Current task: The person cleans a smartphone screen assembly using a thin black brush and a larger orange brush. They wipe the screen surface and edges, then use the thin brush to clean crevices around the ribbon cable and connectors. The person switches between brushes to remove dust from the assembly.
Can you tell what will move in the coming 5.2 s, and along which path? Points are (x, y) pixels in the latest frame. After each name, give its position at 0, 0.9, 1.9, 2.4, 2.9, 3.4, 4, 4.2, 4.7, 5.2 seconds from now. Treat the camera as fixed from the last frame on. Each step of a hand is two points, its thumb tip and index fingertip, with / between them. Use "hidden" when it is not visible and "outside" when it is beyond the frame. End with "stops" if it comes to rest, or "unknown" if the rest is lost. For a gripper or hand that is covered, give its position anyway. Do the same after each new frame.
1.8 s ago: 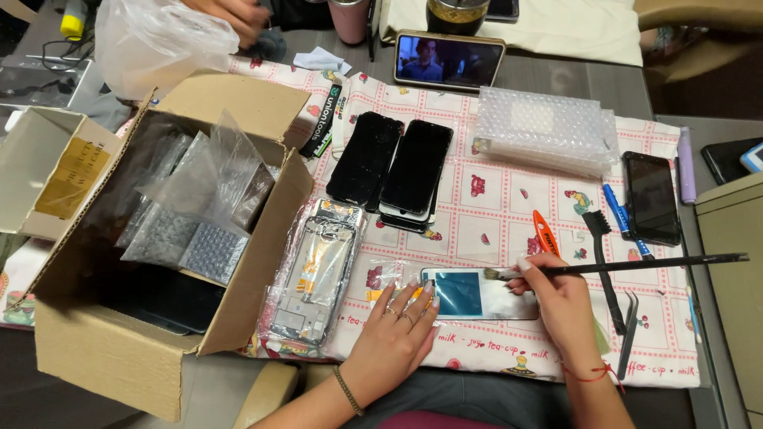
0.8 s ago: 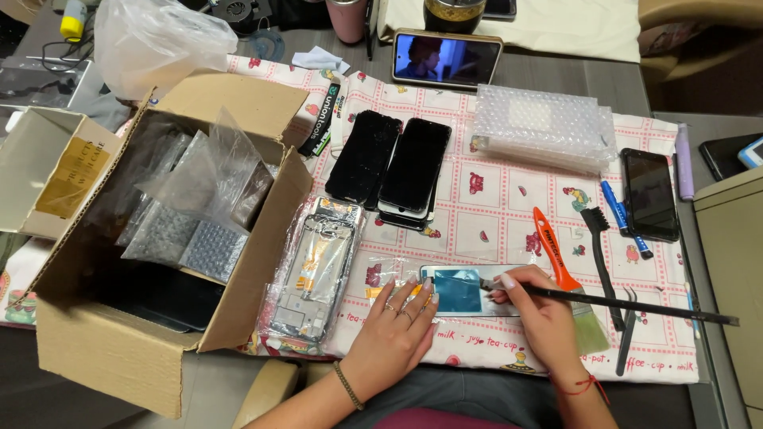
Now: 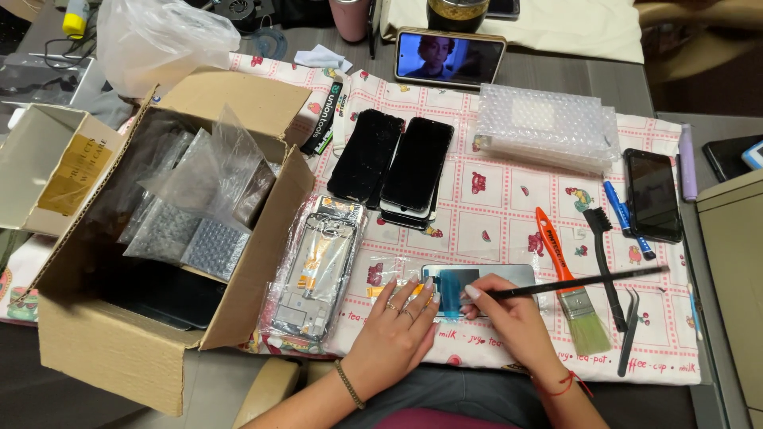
thin black brush: (563, 285) (593, 263) (623, 252) (619, 252) (583, 291) (554, 327) (546, 311) (568, 298) (637, 301) (569, 280)
right hand: (474, 291)/(466, 299) (510, 279)/(507, 289) (550, 281)/(543, 293) (555, 281)/(550, 298) (514, 297)/(512, 312) (458, 310)/(449, 315) (464, 306)/(459, 315) (488, 304)/(488, 316) (542, 289)/(541, 309) (491, 286)/(484, 296)

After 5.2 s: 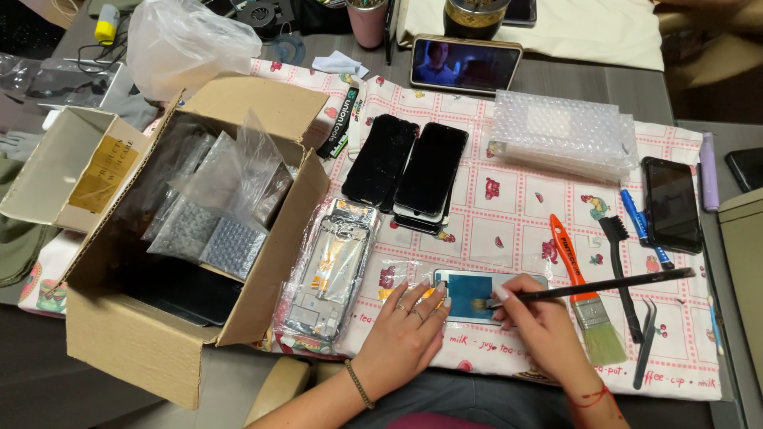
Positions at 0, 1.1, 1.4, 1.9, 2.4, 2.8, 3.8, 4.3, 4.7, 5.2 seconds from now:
thin black brush: (584, 288) (554, 292) (568, 286) (592, 283) (561, 300) (658, 304) (610, 282) (596, 294) (693, 309) (601, 248)
right hand: (504, 292)/(497, 303) (467, 304)/(461, 313) (478, 292)/(469, 299) (559, 281)/(564, 287) (478, 290)/(475, 299) (563, 280)/(560, 286) (569, 275)/(568, 280) (509, 283)/(505, 293) (598, 275)/(592, 285) (610, 290)/(623, 281)

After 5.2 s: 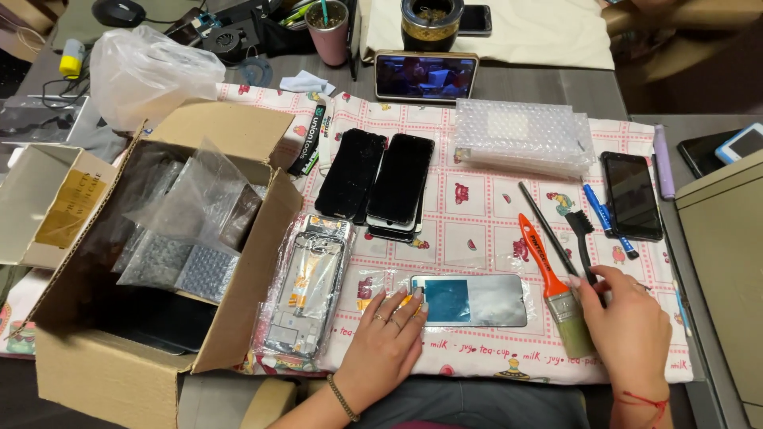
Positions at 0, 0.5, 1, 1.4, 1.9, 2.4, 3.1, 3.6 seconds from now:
wide orange-handled brush: (553, 285) (546, 292) (498, 266) (438, 268) (532, 271) (489, 300) (486, 274) (550, 255)
right hand: (580, 283)/(592, 273) (541, 295)/(558, 299) (492, 268)/(490, 251) (440, 275)/(432, 270) (539, 286)/(536, 280) (483, 306)/(490, 300) (485, 288)/(487, 279) (569, 267)/(569, 259)

